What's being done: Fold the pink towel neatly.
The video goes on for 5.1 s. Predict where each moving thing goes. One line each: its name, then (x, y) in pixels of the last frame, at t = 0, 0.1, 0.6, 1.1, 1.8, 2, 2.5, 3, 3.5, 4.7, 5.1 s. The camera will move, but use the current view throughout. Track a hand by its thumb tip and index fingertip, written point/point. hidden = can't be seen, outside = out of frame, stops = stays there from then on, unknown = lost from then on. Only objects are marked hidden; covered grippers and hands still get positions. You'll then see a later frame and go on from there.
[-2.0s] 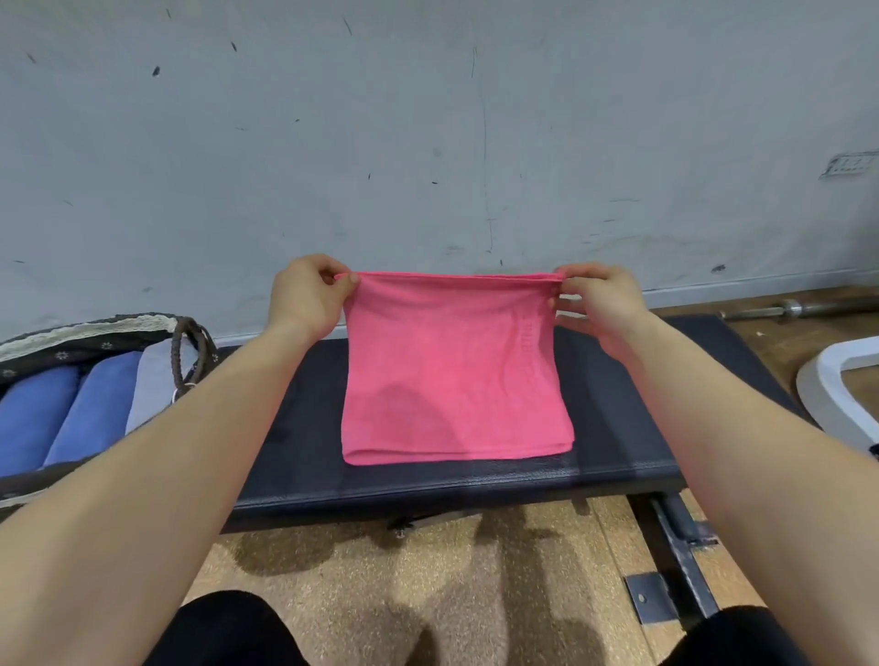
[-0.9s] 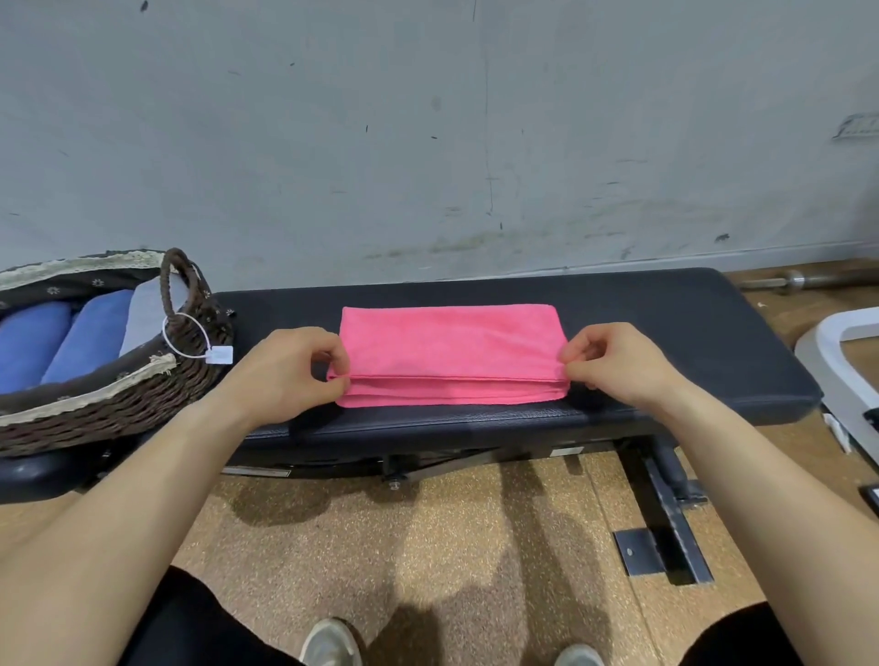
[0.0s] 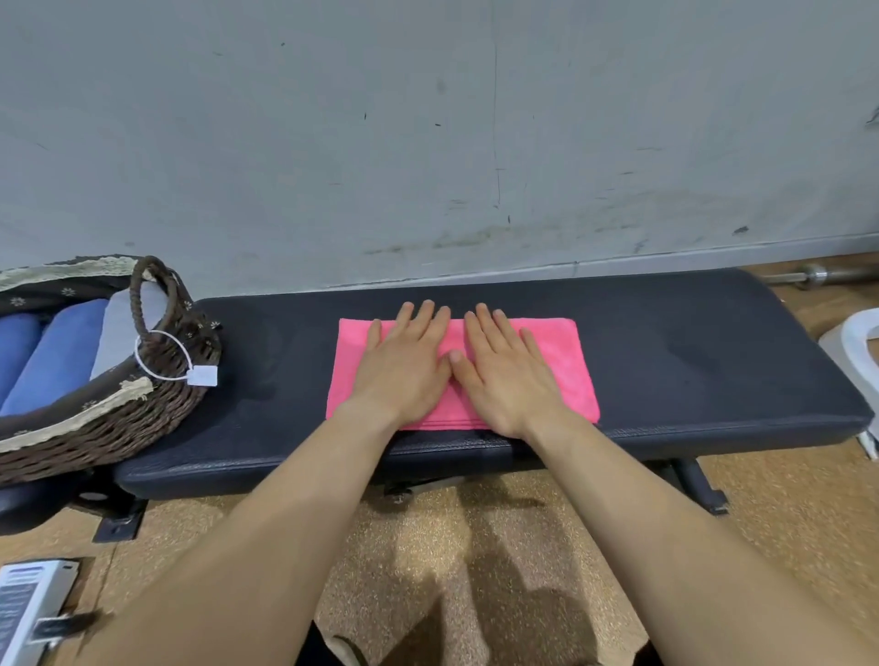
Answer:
pink towel: (457, 373) (460, 374) (473, 382) (460, 389) (452, 385) (427, 374) (438, 378) (482, 385) (484, 380) (476, 380) (474, 379)
left hand: (449, 347)/(443, 305) (444, 350)/(426, 307) (431, 358)/(410, 310) (359, 354)/(338, 322) (352, 350)/(335, 340) (332, 314)/(314, 306) (393, 289)/(385, 281) (513, 350)/(520, 343) (544, 369)/(544, 368) (444, 342)/(423, 317) (459, 343)/(448, 343)
right hand: (456, 350)/(470, 311) (465, 359)/(480, 315) (524, 370)/(545, 320) (469, 397)/(457, 351) (465, 425)/(457, 381) (428, 415)/(425, 370) (502, 373)/(500, 352) (533, 421)/(530, 376) (571, 384)/(551, 371) (489, 412)/(482, 359) (482, 427)/(484, 368)

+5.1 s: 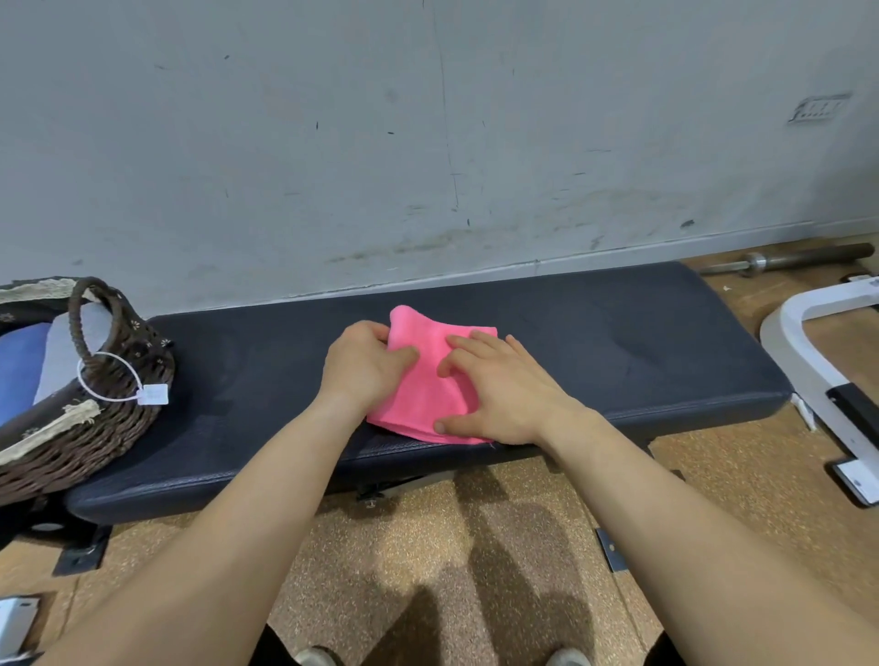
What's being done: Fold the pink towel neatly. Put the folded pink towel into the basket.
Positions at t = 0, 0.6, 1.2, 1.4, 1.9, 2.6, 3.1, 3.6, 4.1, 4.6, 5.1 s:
pink towel: (429, 380) (437, 377) (453, 391) (456, 389) (451, 372) (453, 387) (455, 392) (461, 394) (475, 392) (462, 396) (461, 396)
left hand: (412, 347)/(402, 347) (416, 361)/(428, 304) (421, 342)/(384, 354) (401, 368)/(396, 367) (402, 358)/(391, 343) (414, 349)/(396, 376) (412, 405)/(425, 384) (440, 365)/(412, 389) (454, 372)/(465, 353) (454, 373)/(456, 346) (451, 379)/(448, 351)
right hand: (436, 426)/(438, 369) (468, 359)/(476, 310) (485, 365)/(485, 355) (495, 362)/(489, 355) (499, 353)/(495, 343) (495, 351)/(508, 375) (511, 397)/(499, 377) (475, 374)/(500, 392) (480, 384)/(482, 338) (471, 374)/(468, 340) (468, 378)/(472, 354)

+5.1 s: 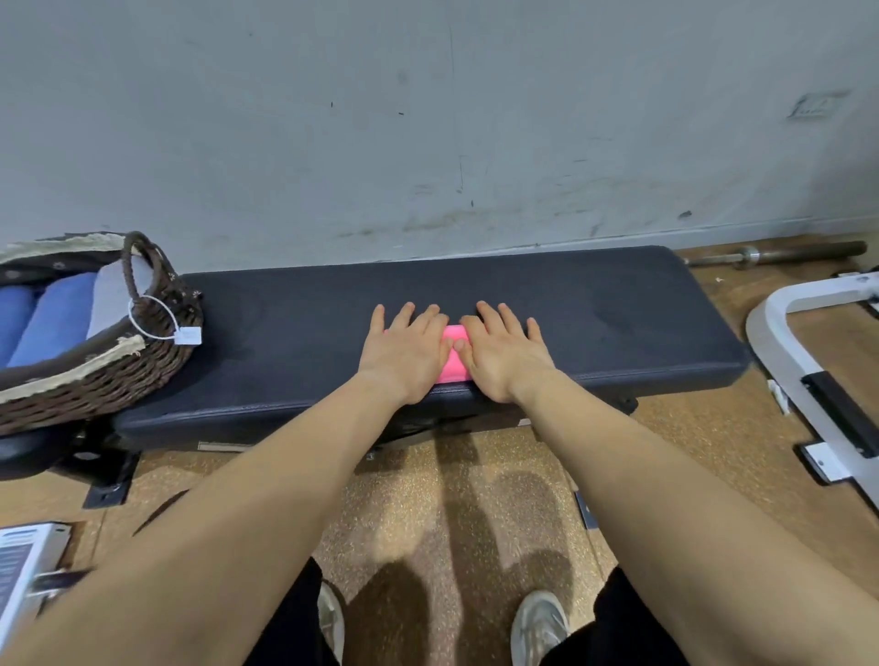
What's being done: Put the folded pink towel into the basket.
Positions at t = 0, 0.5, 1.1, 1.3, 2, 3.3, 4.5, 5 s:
pink towel: (453, 354) (416, 410) (42, 382) outside outside outside hidden hidden
left hand: (445, 338)/(444, 315) (406, 416)/(386, 396) (33, 445)/(7, 424) outside outside outside outside unknown
right hand: (460, 337)/(466, 319) (438, 420)/(443, 388) (38, 309)/(98, 264) outside (12, 271)/outside outside outside unknown

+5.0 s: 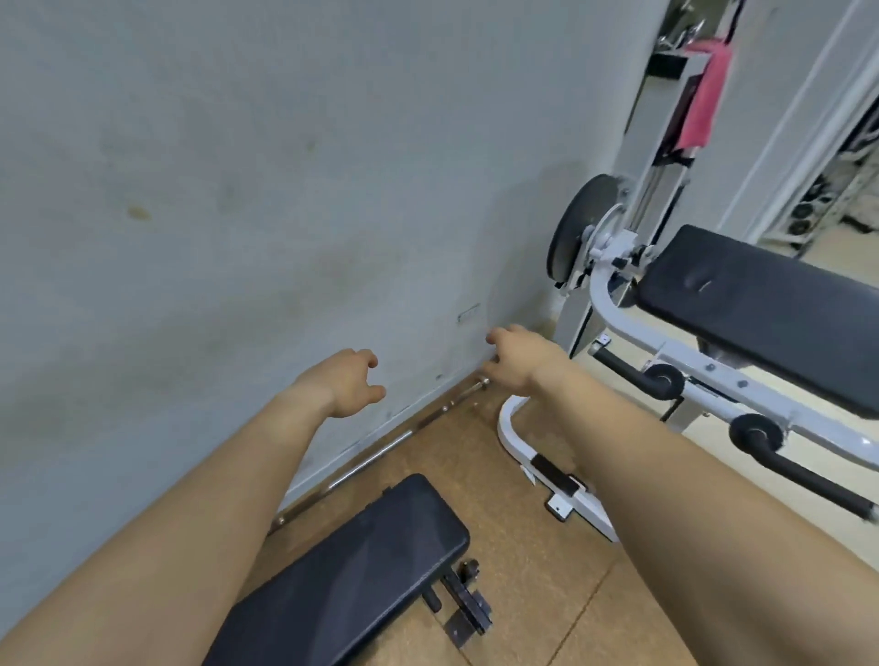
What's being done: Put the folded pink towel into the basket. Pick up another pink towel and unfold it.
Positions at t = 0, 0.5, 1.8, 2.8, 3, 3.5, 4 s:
left hand: (383, 386)/(373, 358) (605, 409)/(597, 374) outside outside outside (868, 170)/(843, 164) (779, 142)/(759, 139)
right hand: (483, 361)/(490, 338) (718, 420)/(729, 399) outside outside outside outside/(875, 147) (786, 114)/(768, 109)

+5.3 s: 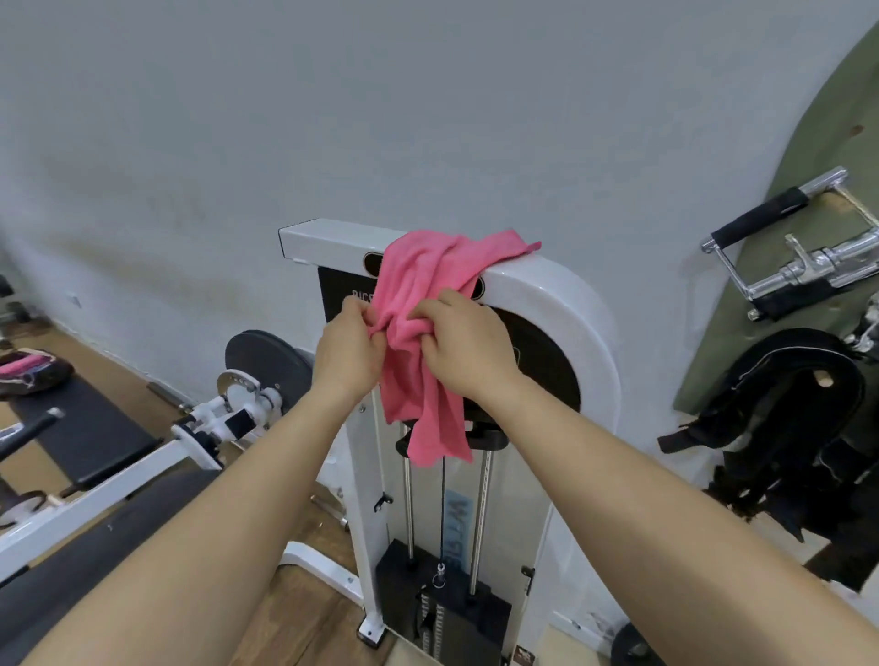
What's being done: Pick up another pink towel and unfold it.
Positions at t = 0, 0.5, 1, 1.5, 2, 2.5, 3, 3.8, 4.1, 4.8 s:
pink towel: (419, 330) outside hidden hidden hidden hidden outside outside outside outside
left hand: (377, 326)/(371, 323) (227, 628)/(255, 597) unknown
right hand: (426, 330)/(414, 323) (276, 621)/(260, 576) unknown

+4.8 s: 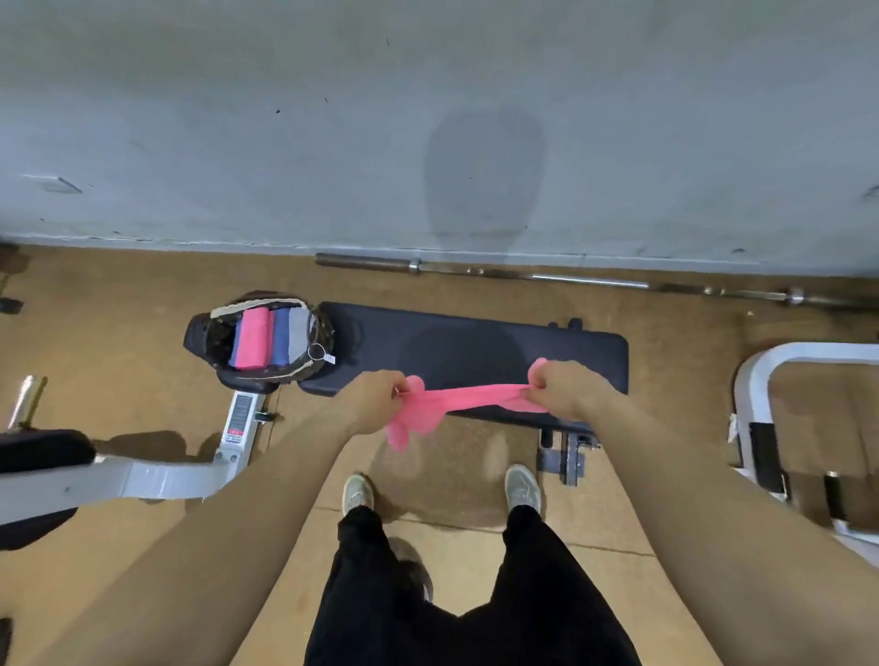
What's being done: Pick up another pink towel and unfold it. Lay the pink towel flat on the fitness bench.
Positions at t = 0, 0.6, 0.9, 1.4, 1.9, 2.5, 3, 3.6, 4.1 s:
pink towel: (464, 400) (406, 431) (443, 381) (458, 371) (457, 376) (454, 376) (448, 379) (441, 366) (449, 368)
left hand: (391, 397)/(405, 398) (337, 387)/(350, 393) (385, 333)/(401, 329) (414, 306)/(417, 298) (394, 355)/(392, 345) (361, 327)/(358, 308) (371, 378)/(363, 360) (375, 365)/(369, 339) (375, 364)/(369, 338)
right hand: (526, 391)/(539, 400) (473, 407)/(486, 416) (501, 344)/(506, 352) (508, 320)/(518, 313) (409, 368)/(416, 344) (405, 369)/(413, 343) (394, 375)/(402, 348) (374, 330)/(369, 313) (398, 315)/(402, 305)

